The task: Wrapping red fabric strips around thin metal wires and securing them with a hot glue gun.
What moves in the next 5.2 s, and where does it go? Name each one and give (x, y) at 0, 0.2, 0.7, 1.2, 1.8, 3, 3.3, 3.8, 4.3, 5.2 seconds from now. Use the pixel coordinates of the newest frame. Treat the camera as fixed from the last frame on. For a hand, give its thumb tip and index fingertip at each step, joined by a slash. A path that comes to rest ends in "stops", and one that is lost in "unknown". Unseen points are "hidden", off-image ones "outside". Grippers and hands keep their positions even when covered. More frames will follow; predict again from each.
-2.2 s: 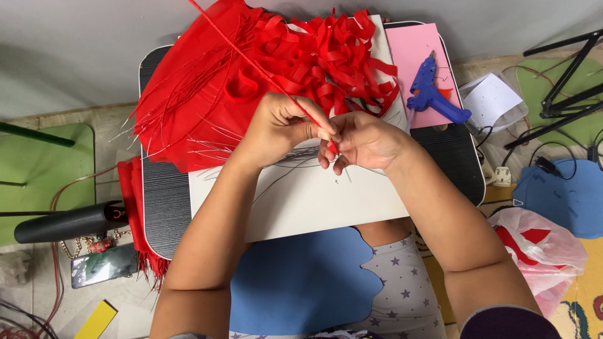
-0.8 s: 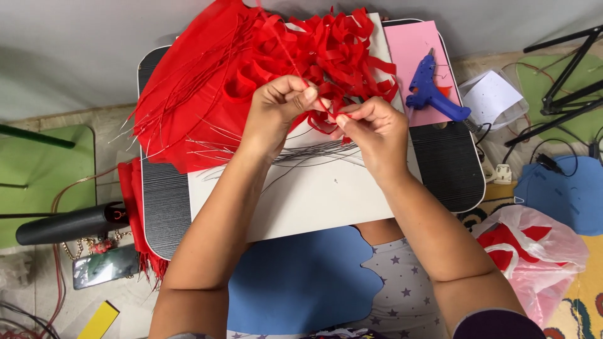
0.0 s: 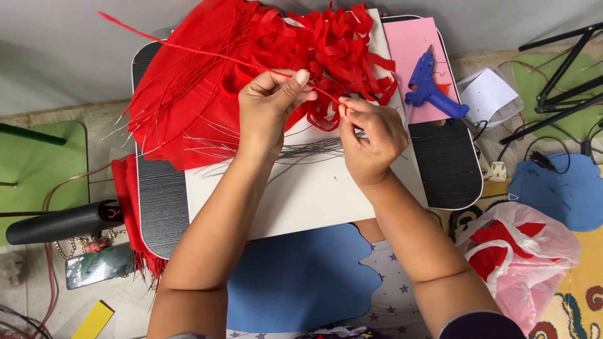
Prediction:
red fabric-wrapped wire: (240, 62) (244, 53) (268, 44) (269, 58) (256, 68) (225, 94) (217, 96) (209, 91) (212, 90) (215, 89)
blue hot glue gun: (425, 85) (425, 85) (425, 85) (425, 85) (425, 85) (425, 85) (423, 80) (501, 55) (377, 95) (368, 100)
left hand: (303, 74)/(302, 79) (301, 76)/(301, 76) (305, 80)/(319, 75) (317, 84)/(321, 95) (333, 102)/(331, 97) (321, 88)/(329, 87) (311, 76)/(318, 75) (292, 64)/(300, 60) (296, 67)/(304, 63) (301, 68)/(307, 64)
right hand: (343, 101)/(344, 117) (339, 110)/(349, 115) (343, 117)/(351, 121) (338, 118)/(346, 123) (334, 105)/(337, 109) (360, 105)/(384, 74) (426, 117)/(441, 89) (476, 71)/(455, 69) (366, 114)/(365, 112) (358, 111)/(366, 100)

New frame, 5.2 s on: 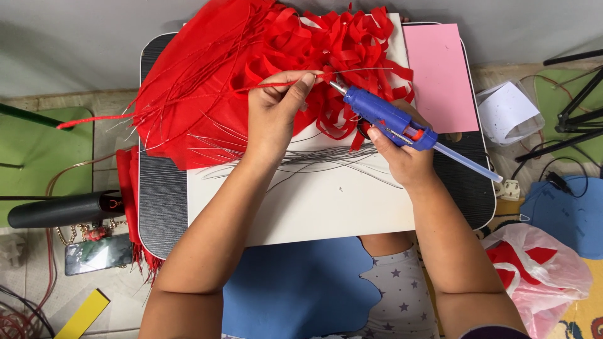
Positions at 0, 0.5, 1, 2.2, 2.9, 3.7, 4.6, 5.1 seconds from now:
blue hot glue gun: (383, 116) (386, 116) (383, 116) (389, 114) (451, 102) (444, 104) stops
left hand: (314, 78)/(321, 73) (315, 77)/(322, 73) (318, 79)/(326, 78) (319, 79)/(328, 77) (304, 76)/(311, 72) (318, 86)/(325, 87) (325, 91)/(330, 92) (318, 89)/(326, 89)
right hand: (372, 125)/(381, 114) (374, 128)/(380, 115) (369, 127)/(375, 114) (378, 121)/(387, 116) (450, 97)/(464, 99) (354, 77)/(352, 82) (341, 86)/(355, 84) (340, 90)/(336, 97)

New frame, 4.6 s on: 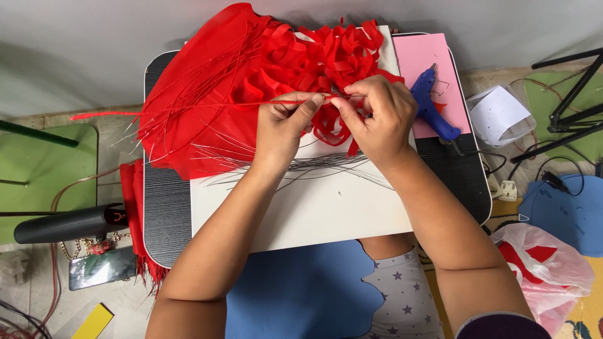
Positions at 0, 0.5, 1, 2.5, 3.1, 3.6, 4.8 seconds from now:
red fabric-wrapped wire: (226, 105) (227, 98) (219, 135) (206, 75) (338, 72) (378, 135) hidden
left hand: (320, 99)/(325, 100) (314, 97)/(321, 96) (321, 104)/(328, 99) (322, 103)/(328, 102) (341, 127)/(342, 129) (347, 185)/(344, 188) (241, 78)/(232, 57)
right hand: (335, 93)/(349, 91) (335, 96)/(331, 103) (331, 99)/(336, 102) (372, 67)/(363, 106) (391, 67)/(378, 112) (452, 36)/(433, 59) (440, 52)/(416, 83)

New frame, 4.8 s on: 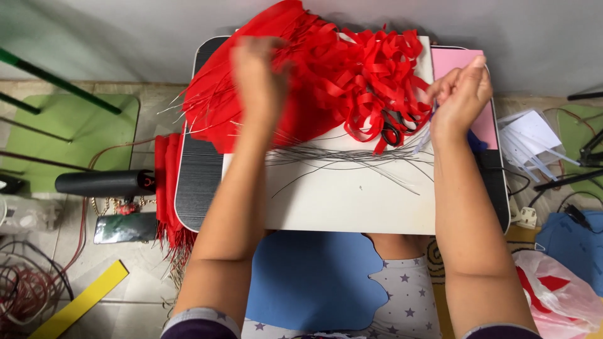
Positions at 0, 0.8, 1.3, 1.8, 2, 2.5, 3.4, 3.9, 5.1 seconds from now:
blue hot glue gun: (474, 139) (474, 139) (474, 139) (474, 139) (474, 139) (474, 139) (474, 139) (474, 139) (457, 106)
left hand: (287, 66)/(283, 44) (365, 106)/(367, 87) (363, 102)/(372, 91) (368, 99)/(371, 85) (382, 113)/(382, 100) (361, 90)/(364, 87) (345, 123)/(350, 124) (321, 87)/(333, 89) (316, 59)/(322, 57)
right hand: (482, 63)/(454, 90) (367, 101)/(368, 104) (372, 100)/(374, 105) (389, 93)/(387, 125) (387, 90)/(376, 128) (397, 91)/(364, 90) (419, 73)/(415, 78) (434, 69)/(424, 70) (453, 139)/(481, 108)

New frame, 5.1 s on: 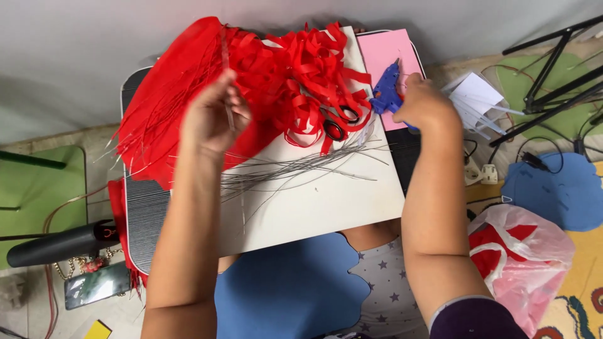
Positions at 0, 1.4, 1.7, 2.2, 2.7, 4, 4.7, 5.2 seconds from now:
blue hot glue gun: (389, 90) (341, 65) (335, 68) (297, 92) (307, 90) (309, 93) (311, 92) (316, 91)
thin bare metal wire: (233, 127) (302, 138) (312, 160) (279, 155) stops
left hand: (230, 79)/(235, 75) (305, 145)/(304, 132) (317, 154)/(315, 146) (278, 115)/(282, 112) stops
right hand: (391, 123)/(410, 88) (332, 92)/(342, 83) (320, 95)/(335, 86) (300, 113)/(307, 117) (310, 108)/(317, 120) (310, 110)/(316, 118) stops

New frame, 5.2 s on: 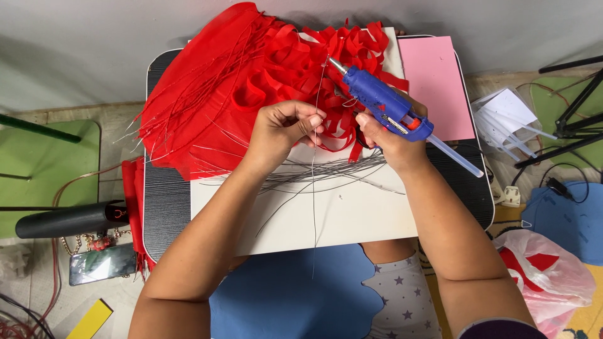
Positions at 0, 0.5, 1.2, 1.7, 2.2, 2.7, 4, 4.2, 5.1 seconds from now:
blue hot glue gun: (382, 102) (379, 102) (370, 106) (451, 96) (426, 112) (428, 130) stops
thin bare metal wire: (314, 162) (313, 161) (313, 161) (272, 150) (265, 153) (265, 158) (274, 171) (276, 172) (274, 162)
red fabric strip: hidden hidden hidden hidden hidden (322, 137) (345, 98) (348, 98) (351, 92)
right hand: (357, 113)/(361, 121) (354, 114)/(359, 127) (356, 115)/(367, 112) (439, 108)/(466, 99) (429, 114)/(435, 97) (324, 143)/(325, 147) (371, 87)/(364, 93) (376, 91)/(370, 97) (419, 57)/(406, 77)

